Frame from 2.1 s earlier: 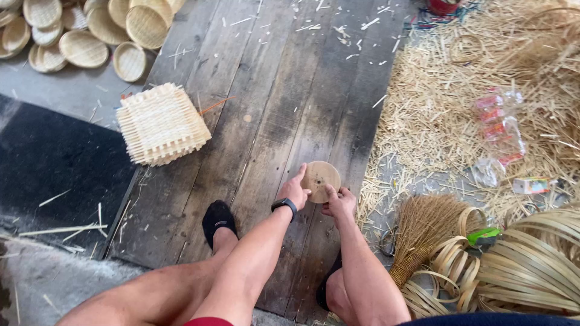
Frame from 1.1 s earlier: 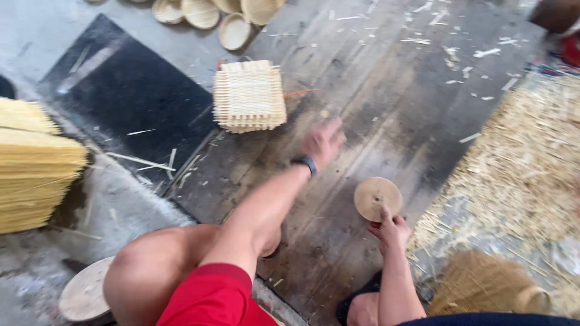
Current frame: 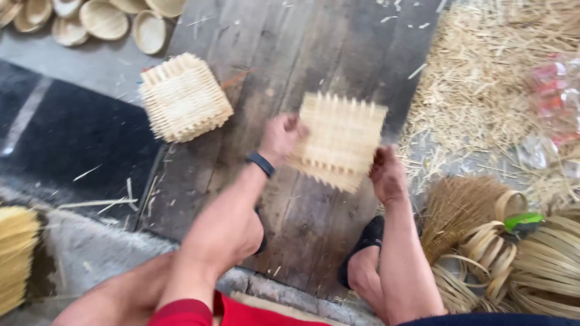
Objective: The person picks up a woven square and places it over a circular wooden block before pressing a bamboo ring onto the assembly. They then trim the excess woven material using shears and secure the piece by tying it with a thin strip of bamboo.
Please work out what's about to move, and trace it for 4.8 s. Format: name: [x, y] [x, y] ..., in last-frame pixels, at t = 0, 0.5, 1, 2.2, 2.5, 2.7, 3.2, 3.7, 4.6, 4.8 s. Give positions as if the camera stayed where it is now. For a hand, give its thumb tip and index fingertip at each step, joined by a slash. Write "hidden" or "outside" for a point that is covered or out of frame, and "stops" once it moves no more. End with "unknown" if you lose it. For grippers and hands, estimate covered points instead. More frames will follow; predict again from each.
woven bamboo square: [328, 168] [339, 165] [344, 155] [348, 160] stops
woven bamboo square: [341, 132] [327, 128] [277, 108] stops
thin bamboo ring: hidden hidden hidden [509, 217] [496, 196] [495, 211] [485, 234] [403, 180] [375, 221] [375, 217]
thin bamboo ring: hidden hidden hidden hidden hidden [495, 214] [458, 217] stops
green plastic packet: [523, 221] [523, 221] [523, 221] [523, 221] [523, 204] [485, 198] [500, 205] stops
left hand: [308, 127]/[306, 121] [293, 124]/[293, 125] [315, 156]/[304, 148] [299, 151]/[282, 135] [296, 135]/[287, 122] [324, 143]/[319, 132] [424, 223]/[431, 218] [359, 178]/[373, 176] [385, 147]/[368, 188] [368, 141]/[362, 183]
right hand: [392, 143]/[377, 148] [364, 162]/[364, 157] [356, 167]/[358, 164] [494, 222]/[513, 223] [479, 199]/[480, 205] [491, 218]/[491, 219] [575, 244]/[543, 246] [426, 235]/[427, 226] [379, 196]/[376, 185] [379, 189]/[372, 178]

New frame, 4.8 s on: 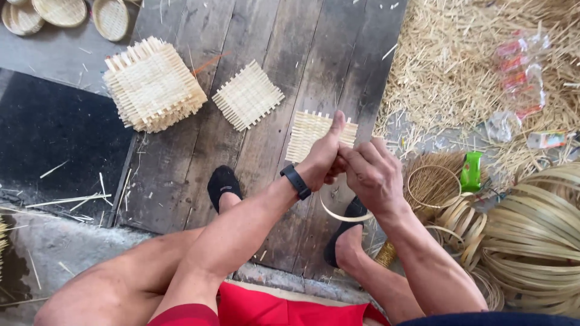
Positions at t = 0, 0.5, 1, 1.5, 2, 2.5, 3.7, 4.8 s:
thin bamboo ring: [349, 188] [333, 135] [333, 142] [324, 140] [332, 143] [347, 155] hidden [507, 45]
thin bamboo ring: [433, 187] [433, 187] [433, 187] [433, 187] [433, 187] [433, 187] [341, 160] [328, 148]
left hand: [335, 113]/[333, 157] [297, 103]/[308, 122] [316, 108]/[307, 123] [301, 128]/[304, 120] [309, 136]/[317, 134] [295, 120]/[297, 115] [330, 126]/[333, 135] [315, 113]/[316, 128]
right hand: [350, 161]/[342, 149] [375, 129]/[358, 130] [365, 119]/[362, 137] [345, 137]/[348, 132] [355, 136]/[356, 132] [364, 136]/[365, 136] [348, 131]/[352, 123] [361, 124]/[356, 141]

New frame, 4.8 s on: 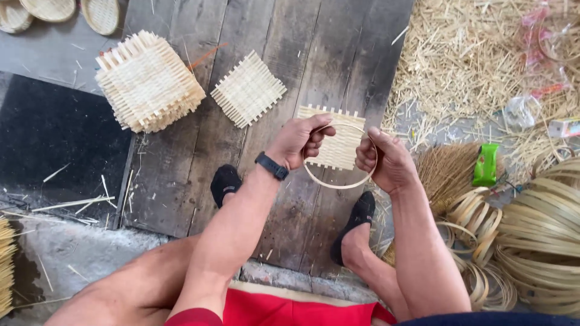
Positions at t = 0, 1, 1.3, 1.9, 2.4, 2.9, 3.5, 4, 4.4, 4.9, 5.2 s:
thin bamboo ring: [340, 156] [324, 142] [323, 142] [322, 144] [321, 148] [328, 146] [330, 142] [326, 147] [322, 146] [322, 139] [325, 140]
left hand: [325, 121]/[325, 136] [300, 133]/[300, 129] [299, 135]/[297, 132] [298, 141]/[295, 136] [298, 141]/[294, 136] [324, 127]/[326, 117] [332, 111]/[331, 113] [327, 120]/[325, 121] [325, 121]/[320, 118] [303, 124]/[299, 131] [313, 126]/[302, 106]
right hand: [374, 131]/[368, 150] [346, 144]/[351, 140] [347, 146]/[349, 141] [347, 145]/[350, 142] [345, 148]/[350, 144] [346, 144]/[352, 140] [321, 164]/[316, 172] [347, 134]/[349, 142] [335, 113]/[337, 111] [313, 113]/[323, 119] [343, 113]/[352, 104]

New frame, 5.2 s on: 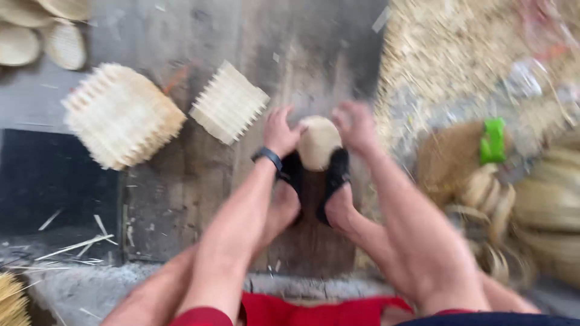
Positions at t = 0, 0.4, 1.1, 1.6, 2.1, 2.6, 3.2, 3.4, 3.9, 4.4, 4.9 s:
round wooden block with handle: hidden [338, 131] [332, 147] [325, 137] [326, 135] [333, 134] stops
woven bamboo square: [317, 142] [349, 141] [334, 146] [326, 133] [327, 132] [332, 134] [333, 137] [333, 136] [335, 138] [331, 139] [329, 139]
thin bamboo ring: [317, 143] [341, 136] [332, 146] [325, 135] [327, 133] [331, 134] [333, 138] [333, 137] [335, 140] [331, 139] [329, 139]
large metal shears: hidden hidden [427, 166] [414, 161] [396, 185] [441, 186] [366, 149] [369, 144] stops
straw hand broom: [442, 172] [442, 172] [442, 172] [442, 172] [430, 160] [425, 151] stops
left hand: [305, 128]/[290, 109] [330, 154]/[336, 147] [323, 159]/[326, 141] [334, 148]/[341, 122] [324, 151]/[343, 131] [339, 156]/[336, 123] [342, 150]/[330, 118] [350, 149]/[330, 119] [337, 151]/[331, 118] [326, 149]/[344, 123] [330, 151]/[351, 127]
right hand: [332, 113]/[342, 101] [462, 229]/[462, 222] [454, 188]/[452, 188] [408, 189]/[424, 180] [392, 211]/[384, 200] [410, 200]/[419, 195] [371, 160]/[388, 154] [370, 157]/[387, 150] [374, 156]/[390, 150] stops

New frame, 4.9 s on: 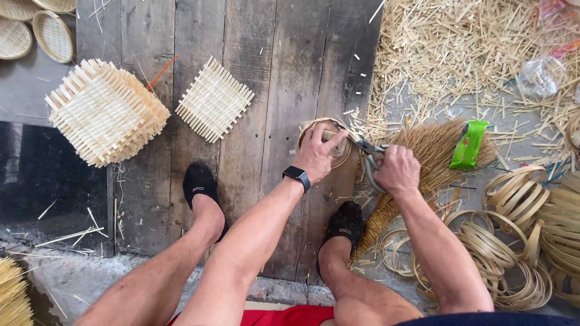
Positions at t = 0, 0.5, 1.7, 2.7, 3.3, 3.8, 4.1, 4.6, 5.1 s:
round wooden block with handle: [330, 143] [330, 144] [329, 146] [327, 148] [324, 143] [327, 149] [325, 152] [331, 161] [326, 161]
woven bamboo square: [325, 143] [326, 143] [326, 143] [324, 146] [322, 143] [325, 148] [325, 150] [332, 156] [325, 163]
thin bamboo ring: [325, 143] [326, 143] [326, 143] [324, 146] [322, 143] [325, 148] [325, 150] [332, 156] [325, 163]
large metal shears: [368, 148] [369, 150] [368, 147] [363, 148] [371, 146] [369, 147] [406, 135] stops
left hand: [327, 156]/[348, 132] [338, 159]/[337, 126] [344, 162]/[337, 127] [320, 162]/[340, 137] [317, 163]/[338, 146] [319, 170]/[335, 163] [326, 131]/[319, 114] [338, 136]/[336, 132] [304, 152]/[310, 151]
right hand: [377, 159]/[394, 157] [385, 161]/[395, 155] [372, 159]/[392, 153] [368, 161]/[388, 153] [381, 158]/[396, 160] [381, 159]/[394, 160] [399, 159]/[424, 154] [354, 157]/[356, 154] [348, 173]/[344, 173]

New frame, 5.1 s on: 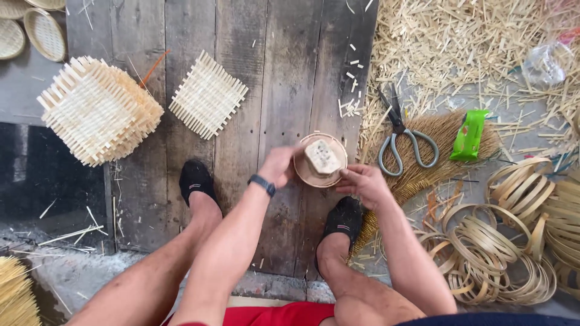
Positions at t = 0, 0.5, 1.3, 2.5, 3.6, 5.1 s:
round wooden block with handle: [321, 158] [315, 154] [334, 173] [313, 155] hidden hidden
woven bamboo square: [208, 95] [208, 95] [208, 95] [215, 97] [322, 155] [325, 142]
left hand: [300, 150]/[305, 149] [298, 162]/[304, 159] [309, 144]/[314, 138] [205, 117]/[197, 122] [298, 148]/[297, 144] [333, 191]/[329, 191]
right hand: [343, 170]/[339, 170] [336, 167]/[334, 168] [340, 175]/[334, 171] [321, 177]/[329, 155] [355, 158]/[350, 152] [530, 223]/[541, 223]

